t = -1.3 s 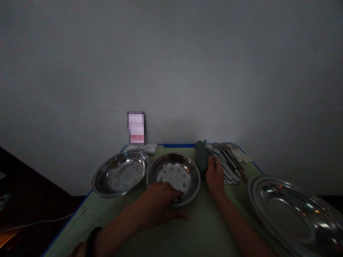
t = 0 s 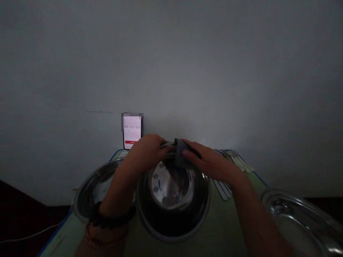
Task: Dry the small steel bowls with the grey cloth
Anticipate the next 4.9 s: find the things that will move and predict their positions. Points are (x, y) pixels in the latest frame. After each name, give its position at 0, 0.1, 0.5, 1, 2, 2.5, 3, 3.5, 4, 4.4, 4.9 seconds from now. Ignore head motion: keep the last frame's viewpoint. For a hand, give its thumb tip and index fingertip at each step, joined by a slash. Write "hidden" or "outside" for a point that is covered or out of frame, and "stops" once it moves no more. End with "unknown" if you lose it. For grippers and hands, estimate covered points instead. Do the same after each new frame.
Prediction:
small steel bowl: (173, 191) (172, 191) (174, 177) (180, 167) (182, 137) (179, 151) (182, 140) (184, 158) (178, 128) (179, 130) (185, 141)
grey cloth: (183, 153) (188, 157) (192, 144) (203, 152) (201, 143) (203, 138) (200, 146) (203, 141) (195, 141) (190, 147) (199, 138)
left hand: (173, 147)/(166, 156) (172, 146)/(165, 156) (178, 138)/(172, 147) (179, 131)/(180, 133) (173, 127)/(168, 113) (185, 138)/(194, 130) (175, 131)/(168, 122) (190, 146)/(191, 142) (166, 121)/(172, 124) (168, 119)/(172, 121) (180, 125)/(177, 118)
right hand: (182, 152)/(176, 142) (190, 146)/(179, 144) (185, 149)/(188, 145) (197, 149)/(196, 143) (197, 139)/(198, 136) (198, 137)/(199, 133) (194, 143)/(196, 140) (200, 144)/(197, 139) (194, 138)/(203, 133) (192, 142)/(189, 145) (192, 153)/(189, 137)

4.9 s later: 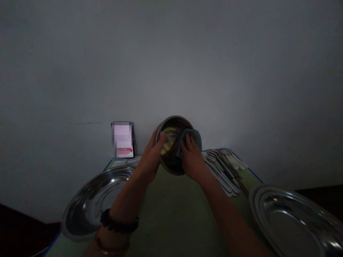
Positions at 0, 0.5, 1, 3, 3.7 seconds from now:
small steel bowl: (175, 145) (184, 149) (186, 152) (169, 145) (178, 170)
grey cloth: (190, 141) (182, 146) (173, 143) (192, 146) (188, 149)
left hand: (166, 130)/(164, 123) (164, 131)/(173, 131) (164, 134)/(176, 131) unknown
right hand: (184, 157)/(180, 141) (178, 149)/(174, 133) (166, 145)/(170, 132) (186, 153)/(186, 159) (181, 156)/(191, 166)

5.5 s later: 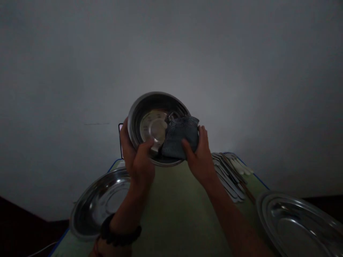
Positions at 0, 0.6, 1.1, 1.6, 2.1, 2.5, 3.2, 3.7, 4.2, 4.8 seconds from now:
small steel bowl: (159, 129) (161, 133) (172, 145) (170, 154) (170, 180) (171, 136) (175, 137) (177, 143) (178, 146) (167, 139)
grey cloth: (181, 137) (195, 133) (196, 140) (190, 152) (183, 151) (191, 146) (195, 147) (200, 144) (197, 149) (186, 146)
left hand: (151, 141)/(140, 120) (151, 142)/(138, 118) (161, 146)/(157, 122) (154, 146)/(155, 126) (158, 155)/(169, 138) (165, 145)/(145, 116) (162, 142)/(144, 115) (163, 143)/(147, 116) unknown
right hand: (183, 139)/(197, 125) (200, 137)/(206, 127) (195, 142)/(193, 131) (188, 146)/(189, 149) (184, 147)/(186, 147) (195, 139)/(199, 143) (200, 137)/(204, 140) (202, 136)/(209, 135) (198, 141)/(205, 140) (188, 135)/(196, 135)

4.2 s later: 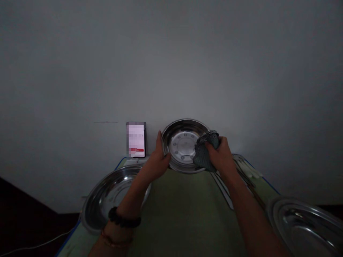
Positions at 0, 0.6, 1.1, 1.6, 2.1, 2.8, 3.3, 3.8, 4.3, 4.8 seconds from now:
small steel bowl: (186, 146) (175, 138) (177, 153) (176, 144) (180, 148) (178, 150) (178, 150) (179, 152) (177, 146) (170, 146)
grey cloth: (206, 149) (194, 146) (197, 149) (196, 150) (203, 154) (201, 155) (201, 155) (201, 155) (198, 144) (192, 142)
right hand: (207, 142)/(214, 140) (197, 135)/(204, 135) (197, 139)/(199, 137) (200, 138)/(204, 135) (205, 141)/(206, 138) (203, 143)/(204, 140) (204, 143)/(205, 140) (203, 144)/(205, 141) (203, 135)/(206, 132) (190, 139)/(197, 129)

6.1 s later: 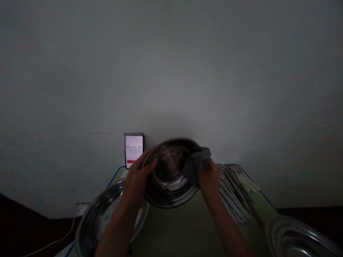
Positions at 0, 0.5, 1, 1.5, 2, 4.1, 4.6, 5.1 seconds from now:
small steel bowl: (172, 172) (177, 176) (176, 157) (177, 175) (175, 157) (175, 167) (177, 163) (174, 165)
grey cloth: (196, 163) (202, 166) (192, 164) (203, 161) (197, 163) (201, 164) (206, 156) (199, 160)
left hand: (161, 157)/(160, 146) (162, 165)/(165, 151) (168, 163)/(153, 148) (163, 160)/(162, 151) (164, 164)/(157, 155) unknown
right hand: (194, 160)/(194, 158) (196, 162)/(194, 156) (193, 159)/(191, 158) (199, 161)/(198, 157) (196, 158)/(195, 156) (194, 162)/(193, 157) (201, 155)/(197, 154) (197, 159)/(195, 157)

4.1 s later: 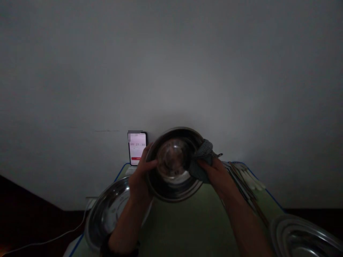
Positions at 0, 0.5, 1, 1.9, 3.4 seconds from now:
grey cloth: (202, 160) (207, 152) (200, 156) (197, 155) (194, 156)
right hand: (195, 158)/(194, 153) (202, 151)/(198, 150) (198, 155)/(196, 153) stops

